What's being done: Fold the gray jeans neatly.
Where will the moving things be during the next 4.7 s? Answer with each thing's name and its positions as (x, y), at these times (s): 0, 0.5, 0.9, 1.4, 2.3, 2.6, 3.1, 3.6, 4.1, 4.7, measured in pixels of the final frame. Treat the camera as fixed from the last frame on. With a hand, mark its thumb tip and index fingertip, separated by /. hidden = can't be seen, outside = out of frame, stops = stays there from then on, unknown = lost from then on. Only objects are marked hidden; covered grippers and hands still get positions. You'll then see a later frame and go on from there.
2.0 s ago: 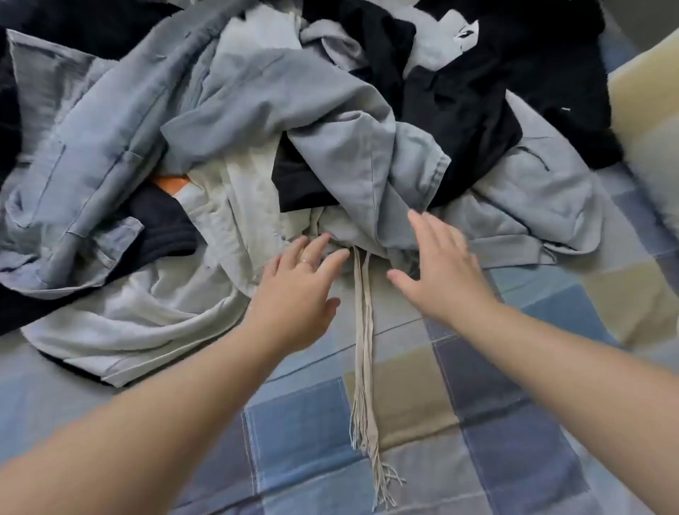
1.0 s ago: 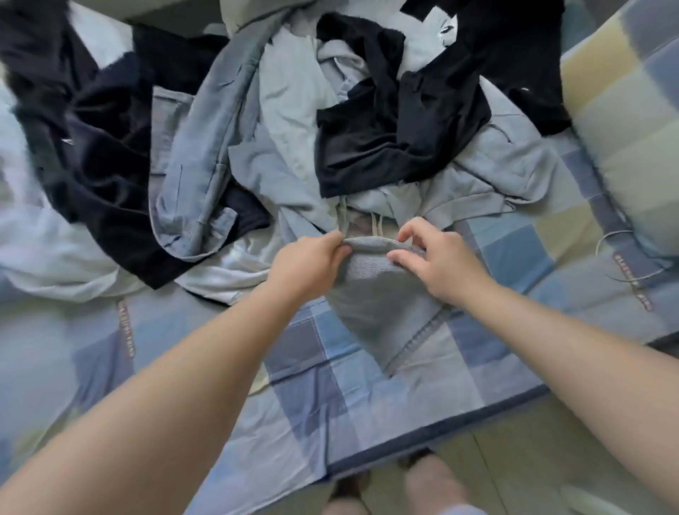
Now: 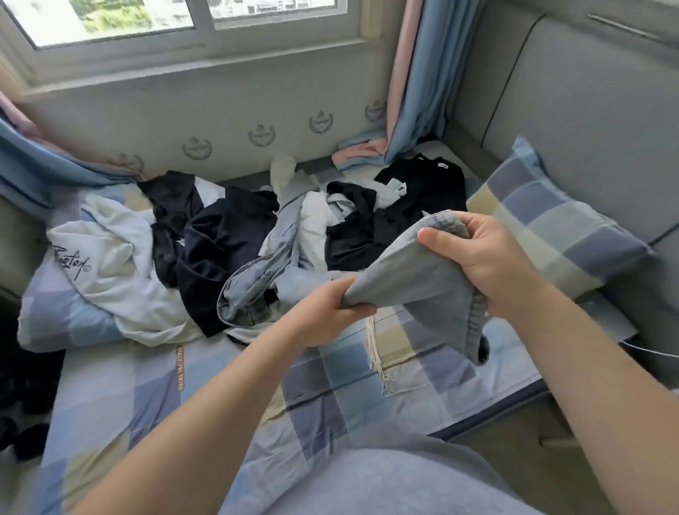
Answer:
gray jeans: (382, 281) (519, 284) (464, 289) (451, 271) (460, 305) (456, 293) (450, 292) (522, 292) (508, 284) (544, 301)
left hand: (374, 310)/(376, 296) (467, 285)/(445, 293) (472, 262)/(475, 277) (437, 283)/(419, 280) (438, 250)/(446, 266) (433, 241)/(443, 244) (423, 230)/(435, 230) (482, 249)/(455, 211) (497, 206)/(492, 224) (505, 282)/(502, 264)
right hand: (417, 232)/(416, 237) (626, 200)/(626, 208) (495, 301)/(485, 250) (483, 234)/(488, 254) (510, 272)/(501, 286) (464, 292)/(465, 284) (457, 317)/(452, 313) (504, 251)/(506, 259) (489, 308)/(488, 309) (505, 261)/(504, 259)

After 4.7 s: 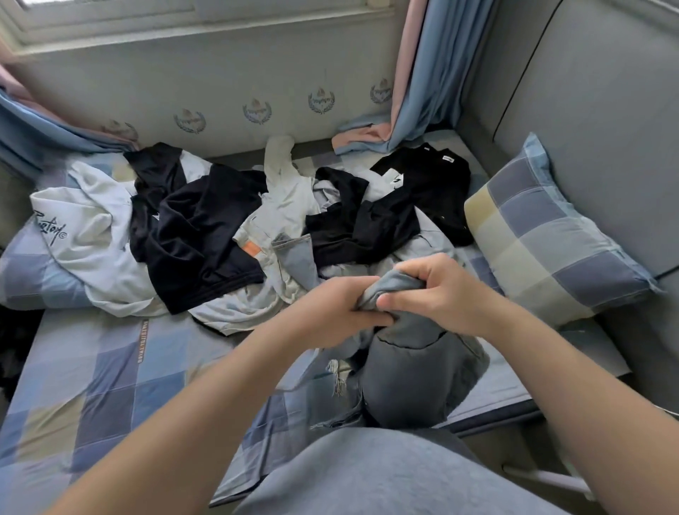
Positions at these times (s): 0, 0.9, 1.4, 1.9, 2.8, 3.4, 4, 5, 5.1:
gray jeans: (408, 356) (422, 363) (362, 306) (359, 325) (339, 317) (361, 316) (336, 331) (326, 329) (327, 330)
left hand: (389, 321)/(395, 298) (392, 335)/(393, 294) (325, 227)/(330, 227) (306, 275)/(291, 260) (273, 245)/(289, 250) (315, 295)/(314, 293) (211, 309)/(222, 302) (210, 330)/(210, 317) (201, 324)/(200, 311)
right hand: (375, 300)/(372, 299) (378, 303)/(399, 313) (416, 291)/(400, 291) (402, 281)/(397, 257) (405, 260)/(400, 249) (355, 231)/(353, 245) (454, 256)/(436, 261) (427, 264)/(423, 253) (428, 256)/(424, 248)

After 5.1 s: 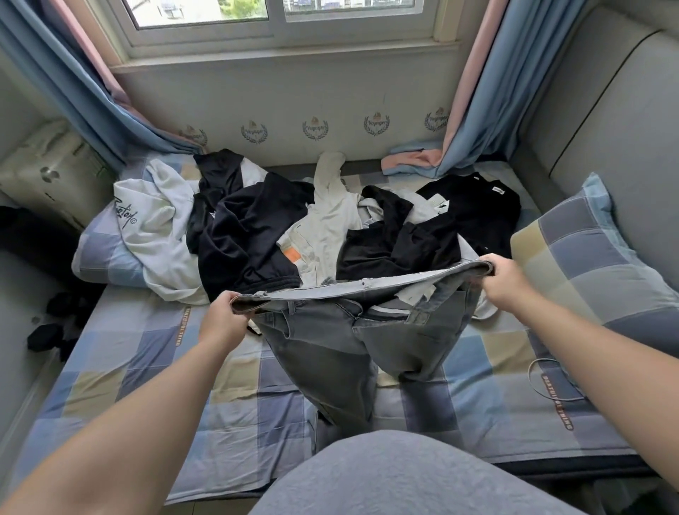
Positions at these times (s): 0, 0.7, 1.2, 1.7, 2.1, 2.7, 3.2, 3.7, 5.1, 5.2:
gray jeans: (361, 340) (315, 167) (288, 53) (318, 32) (307, 5) outside outside outside (309, 292) (309, 303)
left hand: (245, 315)/(245, 303) outside outside outside unknown
right hand: (472, 282)/(468, 273) outside outside unknown

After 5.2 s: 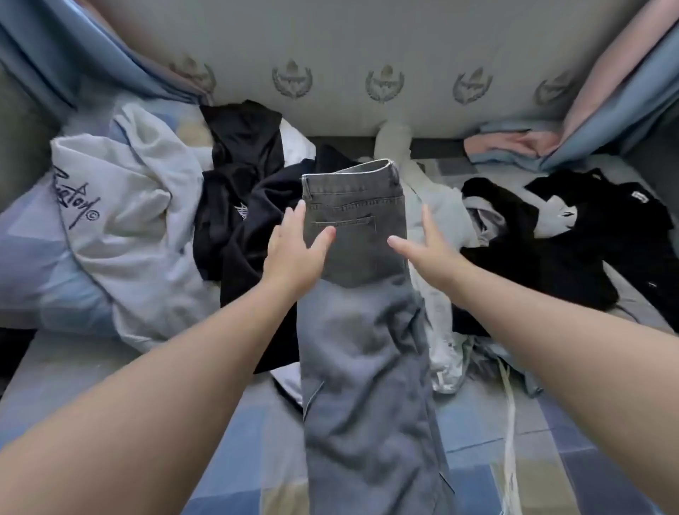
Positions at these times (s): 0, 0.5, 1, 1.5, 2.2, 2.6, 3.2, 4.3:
gray jeans: (366, 345) (364, 401) (364, 401) (369, 438) (383, 493) outside outside outside
left hand: (329, 228)/(299, 202) (376, 460)/(352, 396) outside outside outside unknown
right hand: (388, 237)/(422, 205) (441, 457)/(454, 384) outside outside outside unknown

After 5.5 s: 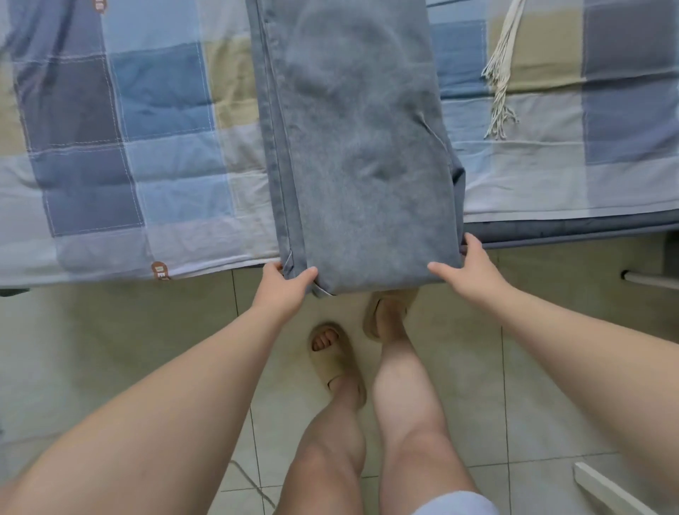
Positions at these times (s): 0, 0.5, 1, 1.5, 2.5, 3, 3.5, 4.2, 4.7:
gray jeans: (361, 143) (363, 195) (380, 247) (378, 176) (363, 164) (369, 165) (372, 162) (186, 123) outside
left hand: (314, 267)/(288, 265) (316, 280)/(312, 279) (321, 390)/(314, 382) (252, 222)/(265, 228) (339, 146)/(312, 111) (316, 160)/(272, 160) (312, 152)/(302, 159) (103, 122)/(103, 138) outside
right hand: (426, 263)/(462, 233) (433, 258)/(441, 258) (478, 367)/(478, 378) (544, 173)/(548, 184) (377, 144)/(392, 105) (413, 151)/(442, 139) (413, 147)/(416, 165) (244, 102)/(258, 116) outside/(10, 166)

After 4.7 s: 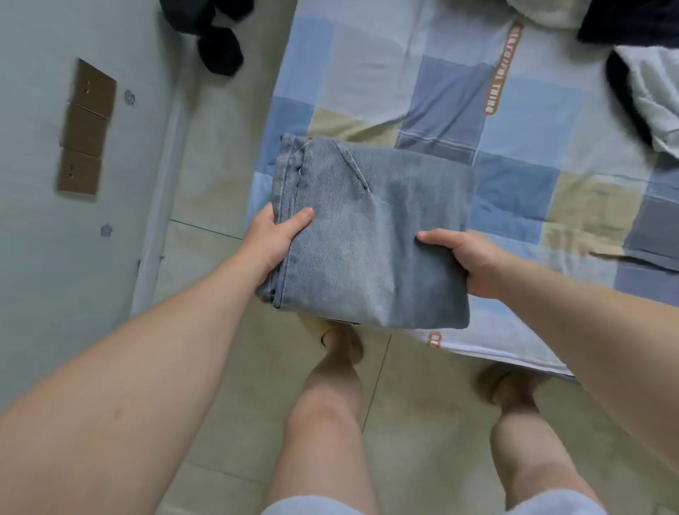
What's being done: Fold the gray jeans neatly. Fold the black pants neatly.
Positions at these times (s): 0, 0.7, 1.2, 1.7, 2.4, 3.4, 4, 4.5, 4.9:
gray jeans: (369, 234) (325, 222) (317, 225) (317, 225) (317, 225) hidden hidden hidden hidden
left hand: (312, 208)/(302, 205) (313, 223)/(310, 181) (316, 222)/(310, 184) (485, 165)/(456, 106) outside outside outside outside outside
right hand: (414, 241)/(412, 242) (320, 251)/(338, 193) (320, 244)/(335, 194) (546, 199)/(556, 115) outside outside outside outside outside

